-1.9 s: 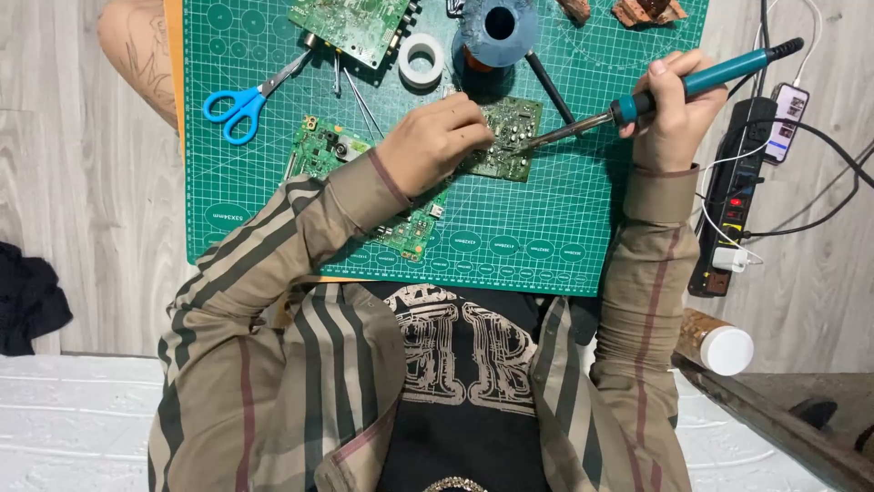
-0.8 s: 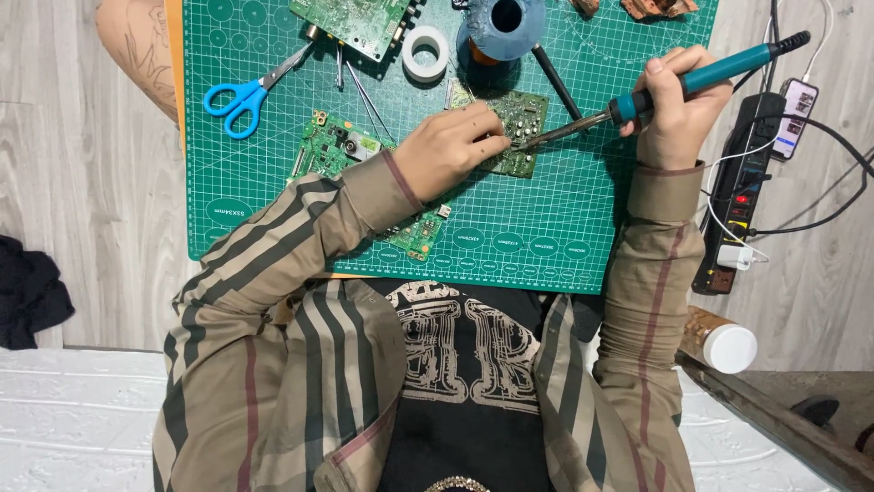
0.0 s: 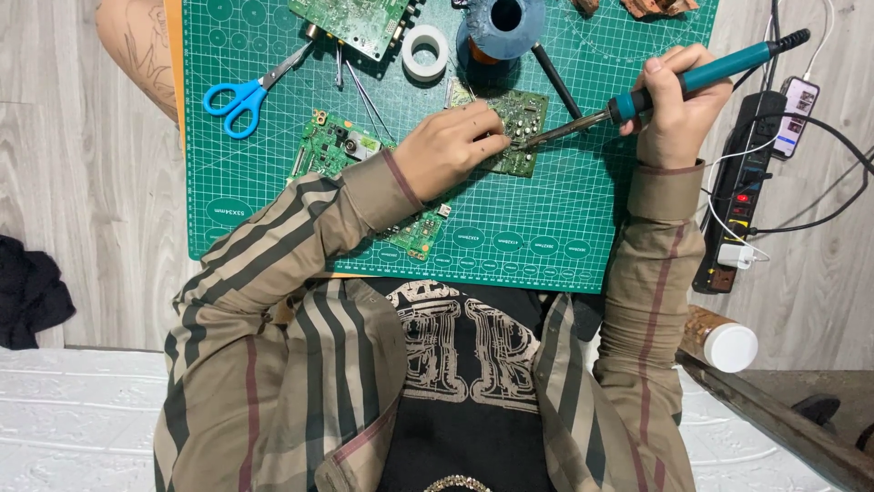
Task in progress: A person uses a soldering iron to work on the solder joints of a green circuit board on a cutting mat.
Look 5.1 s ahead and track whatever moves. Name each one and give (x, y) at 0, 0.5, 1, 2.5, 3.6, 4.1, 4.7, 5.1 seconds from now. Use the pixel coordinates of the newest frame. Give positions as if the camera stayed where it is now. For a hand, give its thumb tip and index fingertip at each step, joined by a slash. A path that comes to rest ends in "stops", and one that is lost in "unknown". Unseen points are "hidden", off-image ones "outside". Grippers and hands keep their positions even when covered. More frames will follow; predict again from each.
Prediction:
metal tweezers: (365, 97) (365, 97) (365, 97) (382, 122) (376, 115) (444, 138) (480, 137) (475, 133)
left hand: (494, 144)/(501, 140) (494, 142)/(499, 143) (496, 143)/(502, 141) (368, 105)/(388, 92) (363, 106)/(374, 106) (440, 135)/(450, 127) (461, 142)/(482, 125) (467, 138)/(483, 120)

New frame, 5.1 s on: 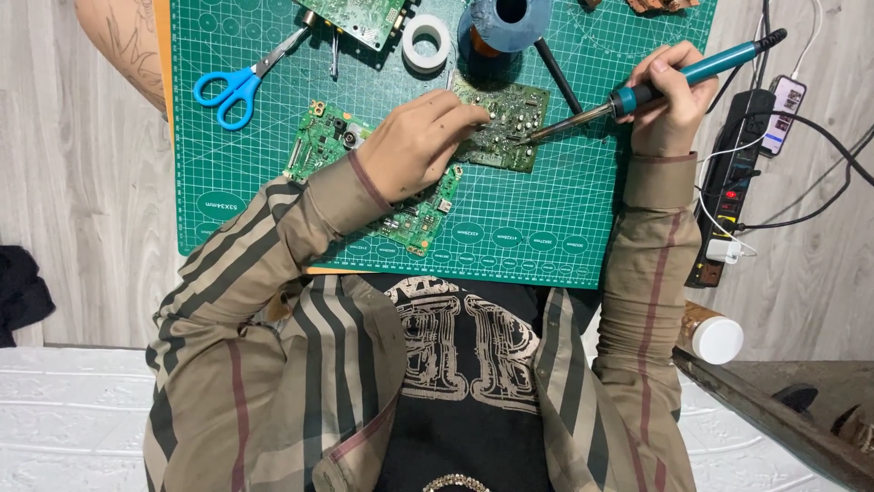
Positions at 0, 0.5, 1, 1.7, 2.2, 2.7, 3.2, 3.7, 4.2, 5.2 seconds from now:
teal soldering iron: (638, 97) (637, 97) (639, 100) (642, 105) (672, 85) (688, 93) (688, 92) (678, 153) (653, 160) (650, 160)
metal tweezers: (474, 127) (471, 127) (471, 127) (471, 129) (474, 128) (476, 127) (478, 127) (487, 136) (496, 137) (497, 138)
left hand: (466, 132)/(483, 114) (473, 131)/(479, 114) (472, 133)/(478, 120) (471, 133)/(480, 120) (469, 132)/(477, 121) (468, 133)/(477, 121) (469, 133)/(481, 119) (477, 141)/(481, 135) stops
right hand: (660, 64)/(660, 71) (657, 66)/(659, 73) (663, 73)/(663, 79) (665, 80)/(663, 82) (707, 45)/(700, 61) (745, 47)/(704, 80) (732, 48)/(700, 75) (706, 137)/(678, 135) (667, 143)/(656, 146) (662, 145)/(651, 147)

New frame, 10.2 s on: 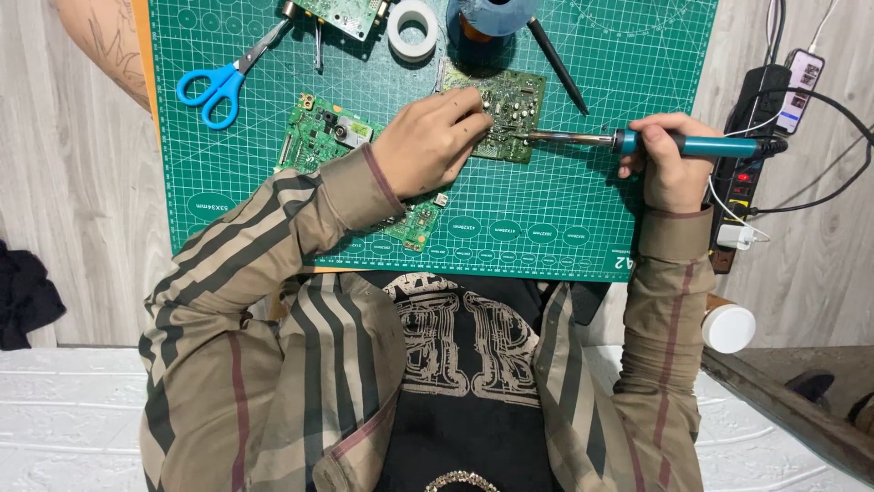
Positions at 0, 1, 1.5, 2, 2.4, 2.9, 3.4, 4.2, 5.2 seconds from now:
teal soldering iron: (642, 142) (642, 140) (642, 141) (643, 141) (643, 142) (642, 140) (641, 141) (644, 157) (610, 200)
right hand: (649, 127)/(638, 127) (650, 125)/(641, 126) (650, 127)/(640, 126) (653, 125)/(643, 126) (654, 125)/(643, 127) (650, 127)/(641, 127) (650, 127)/(641, 128) (648, 145)/(642, 139) (618, 187)/(615, 185)

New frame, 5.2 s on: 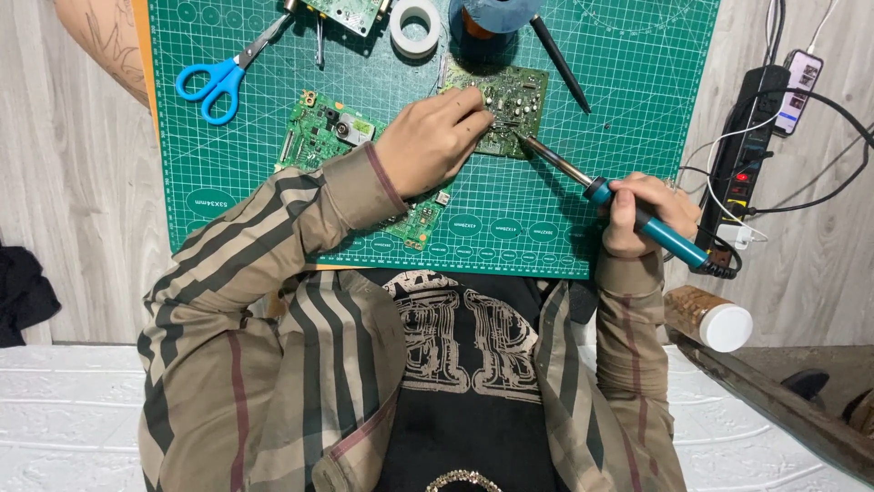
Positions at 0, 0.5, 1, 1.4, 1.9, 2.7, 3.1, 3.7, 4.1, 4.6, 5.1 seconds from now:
teal soldering iron: (610, 200) (606, 202) (574, 226) (576, 229) (575, 228) (575, 227) (571, 228) (565, 230) (575, 228) (603, 219) (604, 218)
right hand: (619, 186)/(615, 184) (614, 191)/(611, 187) (573, 217)/(571, 218) (578, 220)/(573, 221) (574, 220)/(569, 219) (575, 217)/(571, 218) (570, 220)/(565, 221) (561, 222)/(560, 222) (573, 222)/(569, 223) (608, 209)/(607, 210) (608, 208)/(609, 209)

